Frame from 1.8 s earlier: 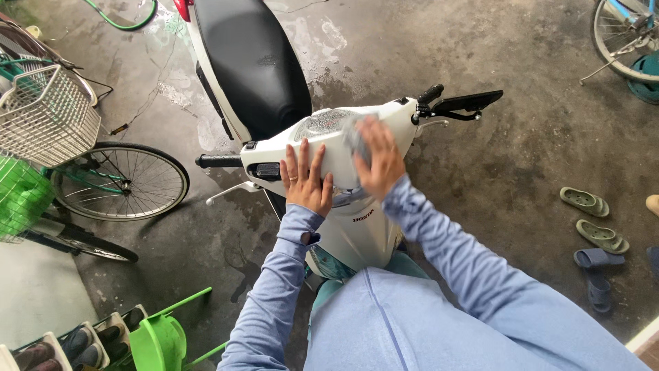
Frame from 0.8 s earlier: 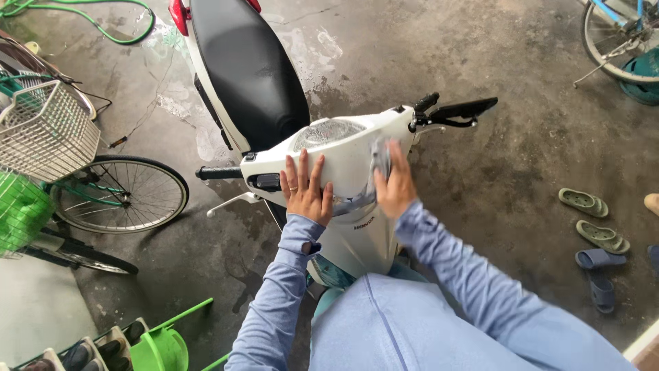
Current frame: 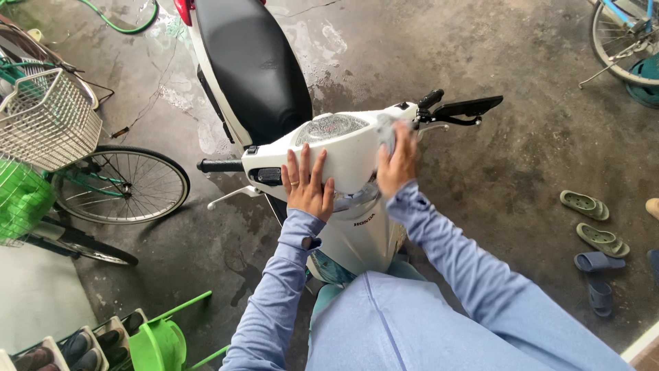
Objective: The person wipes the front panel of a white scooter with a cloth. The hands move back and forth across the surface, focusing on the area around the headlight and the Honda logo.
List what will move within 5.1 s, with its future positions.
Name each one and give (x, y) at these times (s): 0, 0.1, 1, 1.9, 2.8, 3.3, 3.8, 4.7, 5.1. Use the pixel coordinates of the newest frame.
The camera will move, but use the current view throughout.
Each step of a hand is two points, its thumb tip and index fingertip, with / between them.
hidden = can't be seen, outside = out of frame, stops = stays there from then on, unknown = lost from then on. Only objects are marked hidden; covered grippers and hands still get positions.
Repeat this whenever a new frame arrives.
grey cloth: (391, 136) (370, 161) (358, 127) (369, 208) (357, 166) (367, 129) (377, 161) (387, 144) (354, 164)
right hand: (384, 147)/(394, 127) (361, 178)/(366, 153) (350, 145)/(351, 116) (360, 229)/(365, 204) (350, 189)/(350, 159) (361, 142)/(369, 114) (371, 176)/(381, 146) (379, 154)/(391, 132) (346, 187)/(345, 158)

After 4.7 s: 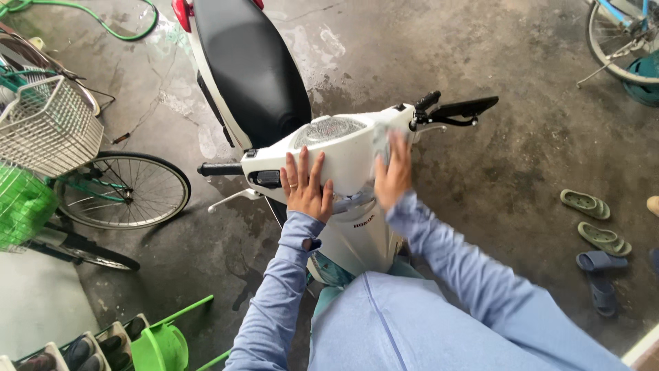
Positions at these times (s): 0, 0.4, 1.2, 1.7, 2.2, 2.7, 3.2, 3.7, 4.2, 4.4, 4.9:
grey cloth: (385, 144) (352, 164) (364, 206) (370, 209) (355, 146) (360, 163) (382, 127) (384, 172) (336, 158) (331, 167) (317, 157)
left hand: (333, 182)/(322, 154) (333, 182)/(323, 153) (332, 179)/(322, 150) (332, 180)/(323, 151) (332, 181)/(323, 152) (333, 181)/(324, 152) (333, 180)/(323, 152) (334, 182)/(325, 153) (323, 198)/(319, 163) (332, 195)/(323, 160) (334, 181)/(337, 151)
right hand: (377, 154)/(389, 132) (345, 187)/(343, 158) (350, 227)/(359, 204) (359, 233)/(367, 209) (341, 166)/(342, 138) (356, 185)/(357, 158) (379, 137)/(387, 115) (375, 188)/(388, 162) (322, 188)/(323, 150) (331, 208)/(339, 153) (355, 167)/(359, 138)

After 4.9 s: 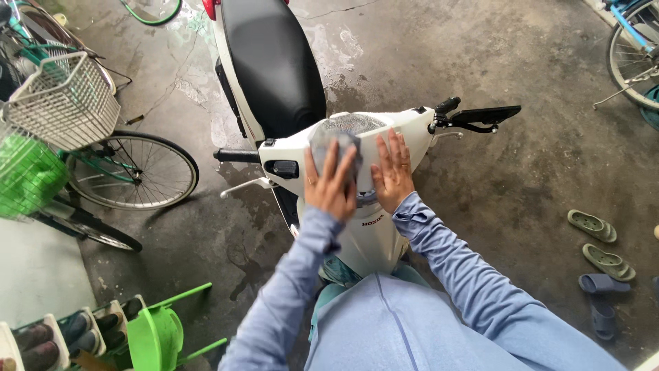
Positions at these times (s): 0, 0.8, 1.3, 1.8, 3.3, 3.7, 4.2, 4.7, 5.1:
grey cloth: (336, 153) (287, 148) (295, 157) (276, 150) (267, 146) (315, 140) (346, 169) (353, 171) (352, 189)
left hand: (350, 178)/(356, 147) (307, 163)/(301, 138) (309, 173)/(303, 147) (298, 162)/(288, 140) (284, 158)/(272, 138) (341, 150)/(328, 121) (367, 186)/(363, 158) (373, 185)/(362, 156) (372, 204)/(366, 181)

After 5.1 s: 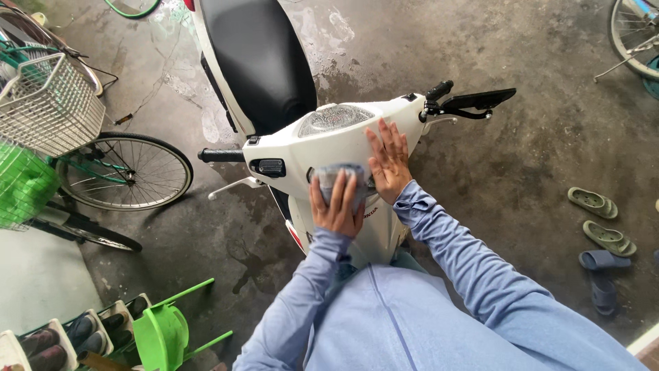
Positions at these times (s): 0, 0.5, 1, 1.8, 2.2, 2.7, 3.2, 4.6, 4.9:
grey cloth: (341, 184) (339, 183) (326, 164) (282, 156) (253, 149) (290, 166) (320, 175) (332, 154) (345, 202)
left hand: (362, 199)/(354, 176) (360, 198)/(353, 172) (347, 175)/(340, 149) (298, 170)/(291, 145) (273, 158)/(261, 135) (311, 181)/(299, 157) (349, 189)/(331, 165) (357, 163)/(347, 136) (362, 218)/(364, 203)

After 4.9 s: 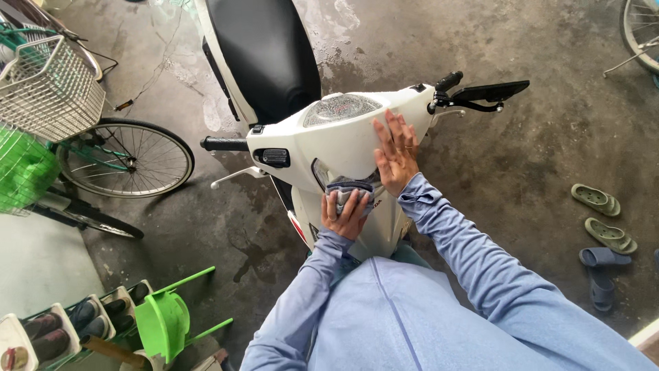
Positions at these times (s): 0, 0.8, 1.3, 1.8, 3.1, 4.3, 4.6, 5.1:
grey cloth: (349, 195) (332, 143) (301, 146) (261, 144) (339, 157) (347, 157) (318, 141) (283, 147)
left hand: (366, 211)/(368, 196) (355, 153)/(347, 123) (317, 160)/(310, 133) (279, 151)/(269, 129) (361, 166)/(355, 136) (365, 172)/(364, 145) (337, 150)/(329, 124) (300, 156)/(290, 134)

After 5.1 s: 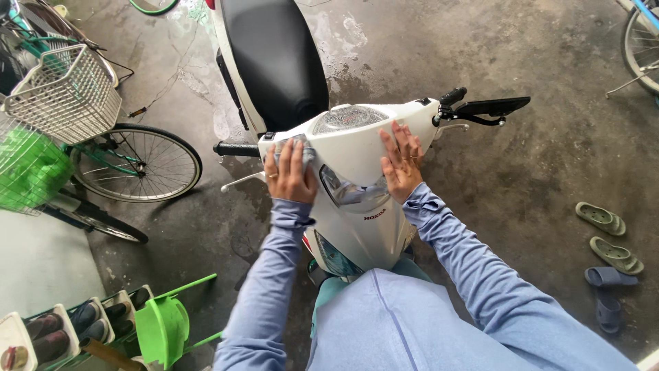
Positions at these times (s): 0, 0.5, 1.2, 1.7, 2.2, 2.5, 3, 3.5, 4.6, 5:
grey cloth: (293, 154) (281, 151) (304, 157) (357, 152) (371, 161) (367, 157) (380, 158) (386, 132) (410, 145) (401, 174)
left hand: (309, 163)/(301, 141) (295, 159)/(290, 138) (323, 169)/(317, 147) (391, 161)/(374, 133) (347, 178)/(338, 146) stops
right hand: (382, 160)/(381, 131) (383, 160)/(381, 132) (382, 159)/(380, 132) (405, 154)/(394, 125) (378, 176)/(374, 150) (350, 181)/(357, 150) (369, 177)/(367, 151) (373, 146)/(379, 117) (401, 153)/(413, 130) (393, 182)/(409, 159)

